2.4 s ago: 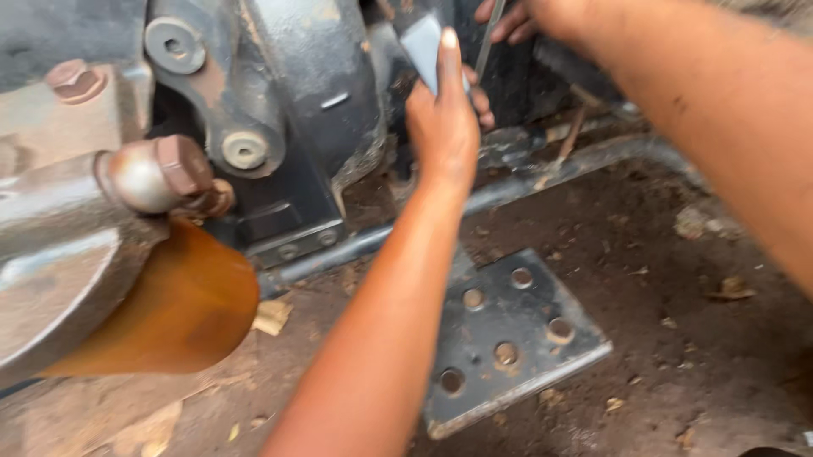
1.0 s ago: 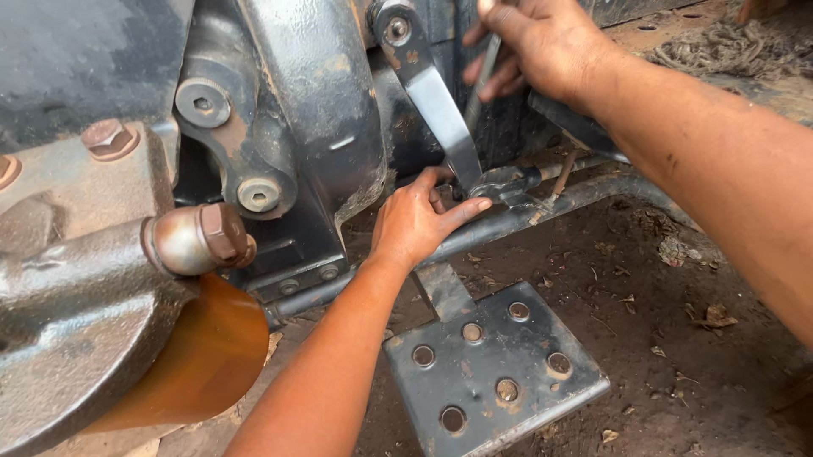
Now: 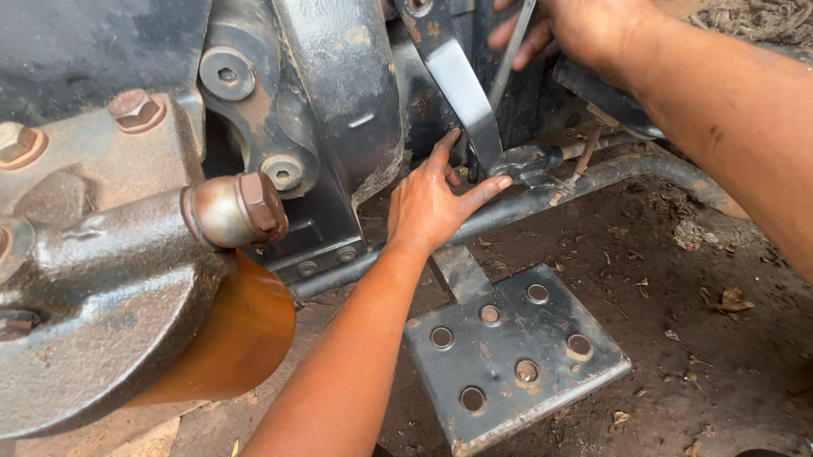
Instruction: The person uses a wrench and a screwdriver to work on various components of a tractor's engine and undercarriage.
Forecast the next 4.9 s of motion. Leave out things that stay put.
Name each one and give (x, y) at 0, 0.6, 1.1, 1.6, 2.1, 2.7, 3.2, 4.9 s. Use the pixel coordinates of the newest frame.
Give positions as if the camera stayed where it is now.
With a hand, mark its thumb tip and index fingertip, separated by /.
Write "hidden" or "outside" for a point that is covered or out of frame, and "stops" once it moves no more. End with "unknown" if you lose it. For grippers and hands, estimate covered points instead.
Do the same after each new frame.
silver ring-and-socket wrench: (504, 69) (504, 70) (505, 72) (501, 71) (494, 61) (485, 48) (495, 56) (500, 60)
left hand: (510, 187)/(450, 131) (511, 188)/(450, 131) (511, 188)/(449, 131) (510, 187)/(450, 130) (486, 159)/(478, 177) (468, 158)/(451, 130) (473, 159)/(481, 157) (472, 153)/(479, 171)
right hand: outside/(503, 10) outside/(503, 15) outside/(502, 17) outside/(501, 23) outside outside/(515, 2) outside/(514, 5) unknown

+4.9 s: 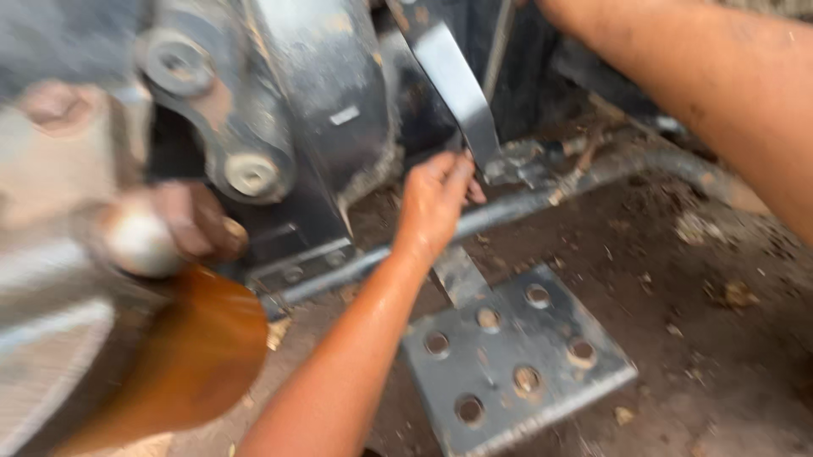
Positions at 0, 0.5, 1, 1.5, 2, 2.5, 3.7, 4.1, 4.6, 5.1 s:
silver ring-and-socket wrench: (497, 53) (496, 60) (475, 57) (437, 130) (416, 149) (428, 43) (484, 90) (460, 40) (460, 150) (466, 195)
left hand: (467, 152)/(475, 170) (464, 154)/(466, 166) (468, 153)/(464, 140) (430, 190)/(419, 150) (393, 161)/(426, 124) (380, 3)/(444, 25) (410, 63)/(438, 74) (446, 147)/(456, 136) (443, 189)/(443, 183) (462, 199)/(466, 188)

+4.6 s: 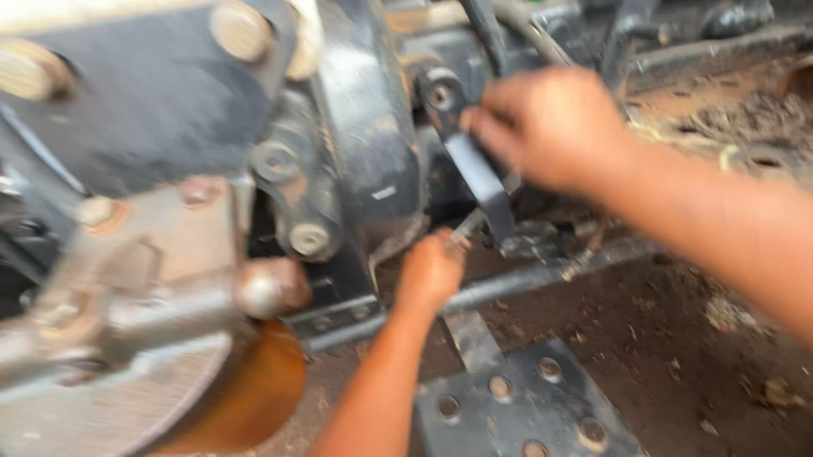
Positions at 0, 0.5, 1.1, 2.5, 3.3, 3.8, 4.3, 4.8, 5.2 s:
silver ring-and-socket wrench: (478, 217) (483, 255) (476, 245) (533, 232) (523, 179) (516, 137) (518, 170) (519, 190) (522, 162)
left hand: (462, 248)/(462, 241) (478, 259)/(483, 249) (477, 244)/(466, 238) (467, 212)/(463, 176) (504, 155)/(499, 96) (512, 129)/(521, 82) (513, 134)/(520, 104) (517, 119)/(500, 120) (508, 127)/(498, 125)
right hand: (477, 133)/(504, 132) (523, 222)/(517, 220) (525, 241)/(524, 231) (490, 191)/(483, 196) (516, 126)/(506, 145) (524, 116)/(506, 139) (521, 120)/(501, 137) (522, 130)/(500, 146) (516, 169)/(527, 166)

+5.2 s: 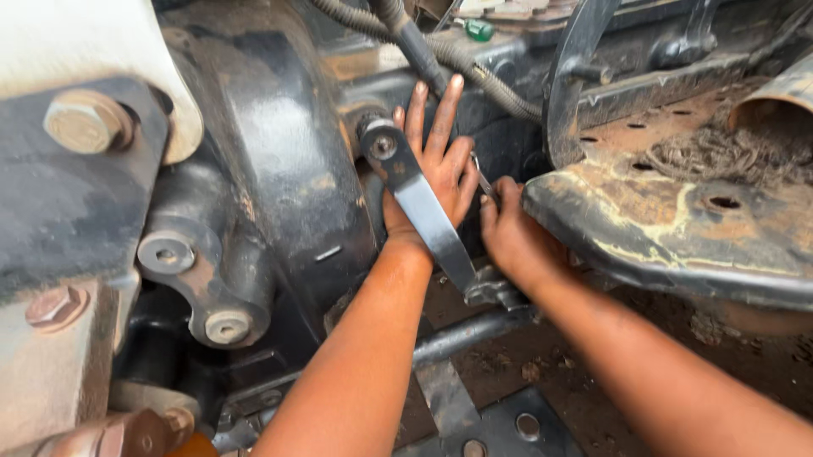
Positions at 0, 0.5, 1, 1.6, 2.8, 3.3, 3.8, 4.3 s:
silver ring-and-socket wrench: (489, 190) (496, 174) (491, 192) (489, 182) (524, 209) (531, 216) (525, 237) (507, 223)
left hand: (470, 160)/(459, 159) (474, 156)/(462, 156) (475, 157)/(462, 159) (483, 162)/(478, 164) (509, 163)/(524, 98) (520, 177)/(530, 130) (509, 179)/(520, 130) (514, 175)/(538, 131)
right hand: (483, 198)/(495, 193) (491, 196)/(504, 190) (478, 202)/(484, 200) (479, 195)/(476, 199) (524, 173)/(516, 182) (533, 165)/(518, 178) (568, 146)/(537, 164) (534, 151)/(525, 131)

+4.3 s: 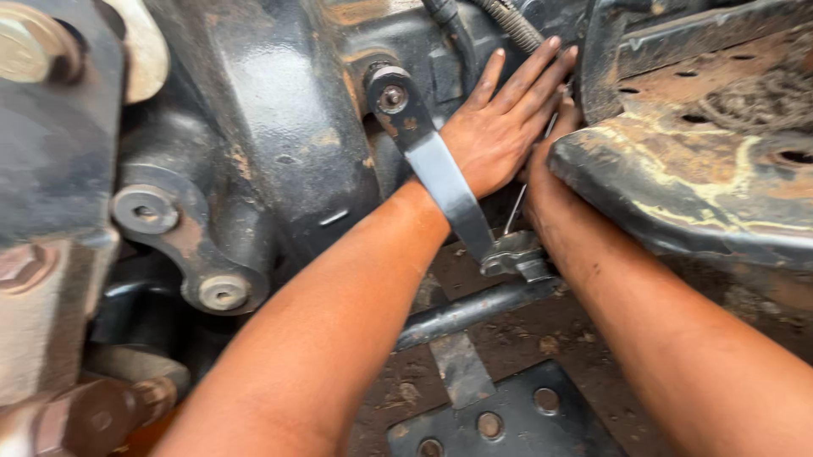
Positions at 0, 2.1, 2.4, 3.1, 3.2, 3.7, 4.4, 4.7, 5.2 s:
silver ring-and-socket wrench: (523, 190) (549, 120) (522, 186) (520, 196) (518, 188) (518, 141) (486, 148) (498, 155) (518, 133)
left hand: (532, 133)/(560, 81) (529, 125)/(551, 83) (536, 117)/(551, 77) (537, 121)/(547, 85) (537, 122)/(549, 85) (468, 172)/(480, 116) (428, 279)/(417, 228) (381, 157)/(421, 148) (506, 129)/(492, 106)
right hand: (555, 111)/(546, 88) (564, 103)/(546, 101) (553, 110)/(531, 105) (536, 118)/(539, 104) (545, 124)/(537, 116) (514, 108)/(521, 109) (486, 112)/(488, 147) (500, 119)/(493, 155) (524, 118)/(509, 150)

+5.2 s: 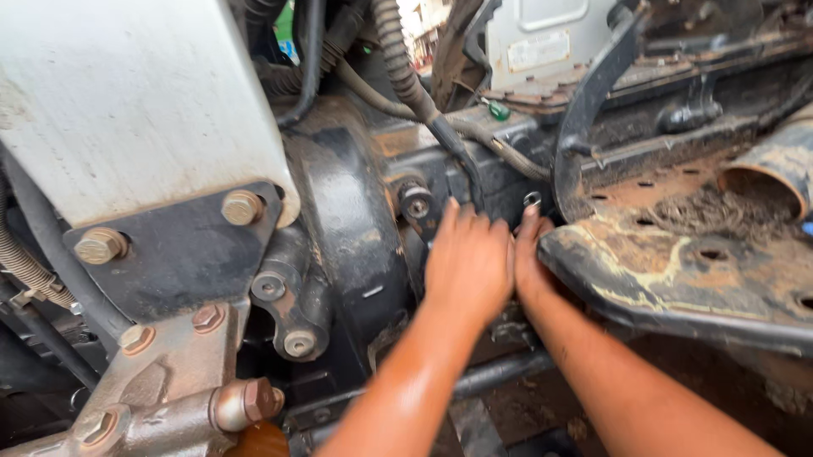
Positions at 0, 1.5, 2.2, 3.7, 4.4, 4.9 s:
silver ring-and-socket wrench: (530, 222) hidden (514, 289) (553, 220) (548, 219) (545, 218)
left hand: (515, 238)/(504, 220) (544, 175)/(514, 136) (544, 176)/(521, 109) (545, 196)/(518, 128) unknown
right hand: (533, 212)/(524, 235) (547, 209)/(546, 207) (564, 230)/(540, 216) (544, 214)/(541, 210) (545, 215)/(543, 217) (525, 228)/(528, 238)

